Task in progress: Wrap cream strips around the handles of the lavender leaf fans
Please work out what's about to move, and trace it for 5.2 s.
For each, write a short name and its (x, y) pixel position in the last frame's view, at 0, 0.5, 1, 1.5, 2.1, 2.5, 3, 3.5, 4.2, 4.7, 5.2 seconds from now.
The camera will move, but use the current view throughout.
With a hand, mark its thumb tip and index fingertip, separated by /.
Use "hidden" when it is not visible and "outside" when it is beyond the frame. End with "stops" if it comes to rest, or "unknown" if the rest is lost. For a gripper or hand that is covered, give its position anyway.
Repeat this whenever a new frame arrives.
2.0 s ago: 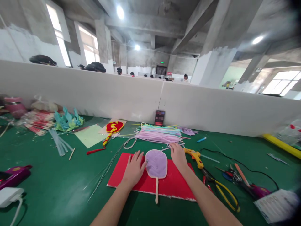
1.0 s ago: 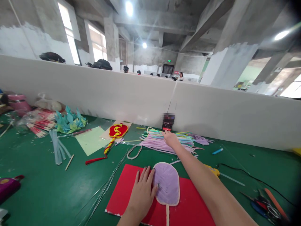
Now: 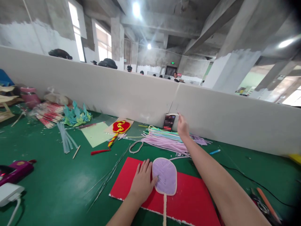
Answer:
lavender leaf fan with cream handle: (165, 178) (165, 178) (166, 178) (166, 177) (151, 156) (157, 164) (162, 172) (161, 170) (150, 158) (142, 155) (146, 156)
cream pipe cleaner strip: (175, 115) (190, 176) (196, 168) (199, 172) (194, 170) (191, 175) (185, 173) (175, 185) (161, 163) (154, 158) (156, 158)
left hand: (156, 177)/(153, 164) (160, 186)/(163, 171) (165, 197)/(169, 178) (164, 199)/(169, 175) (151, 166)/(151, 162) (156, 169)/(157, 165) (164, 181)/(162, 173) (162, 174)/(160, 172) (151, 166)/(149, 162) (144, 161)/(143, 160) (148, 163)/(146, 160)
right hand: (179, 118)/(177, 113) (188, 169)/(183, 157) (193, 170)/(185, 173) (191, 170)/(180, 166) (203, 168)/(196, 169) (201, 168)/(195, 171) (182, 173)/(179, 169) (174, 181)/(169, 176) (165, 184)/(162, 171) (170, 186)/(163, 176) (168, 188)/(160, 182)

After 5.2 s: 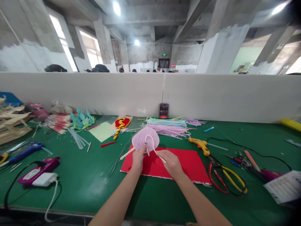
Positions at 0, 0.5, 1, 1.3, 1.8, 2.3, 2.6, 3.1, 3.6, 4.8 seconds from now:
lavender leaf fan with cream handle: (144, 141) (160, 149) (161, 152) (160, 149) (155, 144) (157, 146) (159, 147) (159, 149) (162, 150) (158, 147)
cream pipe cleaner strip: (152, 139) (162, 153) (166, 152) (164, 152) (159, 147) (159, 153) (159, 155) (161, 154) (165, 156) (163, 153)
left hand: (146, 145)/(145, 143) (159, 154)/(158, 154) (160, 155)/(160, 154) (159, 153)/(158, 150) (154, 149)/(153, 147) (156, 152)/(156, 153) (157, 154)/(157, 156) (157, 154)/(158, 155) (158, 157)/(158, 158) (157, 152)/(157, 150)
right hand: (162, 158)/(155, 154) (165, 155)/(161, 152) (170, 150)/(170, 150) (171, 150)/(171, 150) (167, 153)/(165, 153) (160, 158)/(159, 160) (159, 161)/(158, 161) (162, 155)/(161, 155) (165, 152)/(166, 153) (167, 150)/(170, 152)

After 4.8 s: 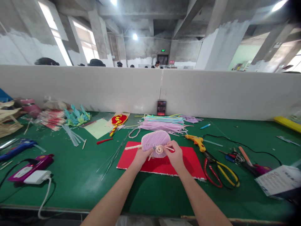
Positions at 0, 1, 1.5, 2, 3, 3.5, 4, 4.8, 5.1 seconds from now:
lavender leaf fan with cream handle: (155, 144) (150, 140) (159, 148) (159, 151) (164, 156) (160, 153) (160, 154) (175, 152) (188, 141)
cream pipe cleaner strip: (159, 149) (181, 144) (162, 146) (161, 149) (162, 143) (162, 148) (162, 148) (176, 139) (191, 132)
left hand: (154, 148)/(154, 146) (148, 145)/(150, 139) (155, 151)/(159, 144) (155, 148)/(155, 145) (155, 148)/(156, 148) (151, 145)/(152, 144) (151, 145)/(153, 145) (146, 141)/(151, 145) (139, 138)/(146, 139)
right hand: (164, 147)/(166, 149) (176, 142)/(175, 141) (169, 143)/(170, 143) (167, 144)/(168, 145) (168, 143)/(168, 143) (167, 144)/(167, 143) (167, 144)/(167, 143) (179, 141)/(180, 139) (188, 140)/(187, 138)

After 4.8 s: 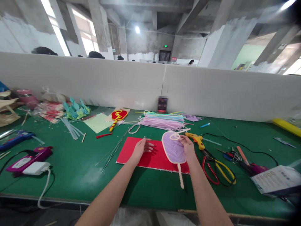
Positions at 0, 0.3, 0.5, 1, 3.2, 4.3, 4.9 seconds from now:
lavender leaf fan with cream handle: (174, 149) (187, 138) (191, 138) (192, 139) hidden (163, 152) (161, 153)
cream pipe cleaner strip: (175, 136) (191, 130) (195, 128) (197, 129) hidden (163, 138) (161, 138)
left hand: (146, 137)/(151, 141) (139, 134)/(146, 135) (130, 134)/(135, 129) (161, 151)/(160, 139) (134, 138)/(134, 135) (146, 145)/(148, 139) (145, 146)/(146, 140)
right hand: (179, 139)/(180, 137) (187, 138)/(187, 136) (190, 139)/(190, 135) (190, 138)/(190, 134) unknown

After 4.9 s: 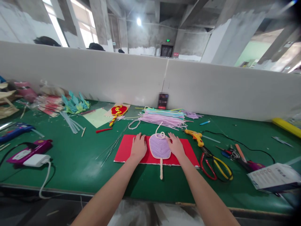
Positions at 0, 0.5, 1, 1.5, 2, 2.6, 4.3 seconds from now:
cream pipe cleaner strip: (160, 134) (160, 134) (160, 134) (156, 139) (157, 144) (144, 136) (157, 157)
left hand: (144, 141)/(145, 136) (144, 141)/(146, 136) (144, 140)/(147, 135) (154, 140)/(155, 138) (155, 143)/(157, 140) (138, 131)/(140, 133) unknown
right hand: (167, 138)/(167, 134) (168, 138)/(168, 134) (172, 137)/(171, 133) (167, 132)/(173, 124) (164, 135)/(163, 130) (166, 134)/(164, 134) (174, 133)/(173, 133)

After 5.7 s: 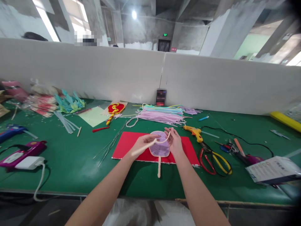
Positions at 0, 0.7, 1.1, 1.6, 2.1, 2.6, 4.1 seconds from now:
cream pipe cleaner strip: (153, 143) (146, 132) (146, 132) (150, 135) (147, 133) (155, 134) (171, 131)
left hand: (156, 144)/(160, 137) (148, 134)/(148, 133) (145, 132)/(146, 132) (149, 135)/(150, 136) (146, 133)/(147, 133) (153, 138)/(153, 133) (151, 134)/(156, 134)
right hand: (171, 129)/(171, 129) (171, 129)/(170, 130) (173, 129)/(172, 130) (173, 129)/(174, 126) (159, 137)/(158, 131) (163, 132)/(159, 133) (166, 131)/(163, 130)

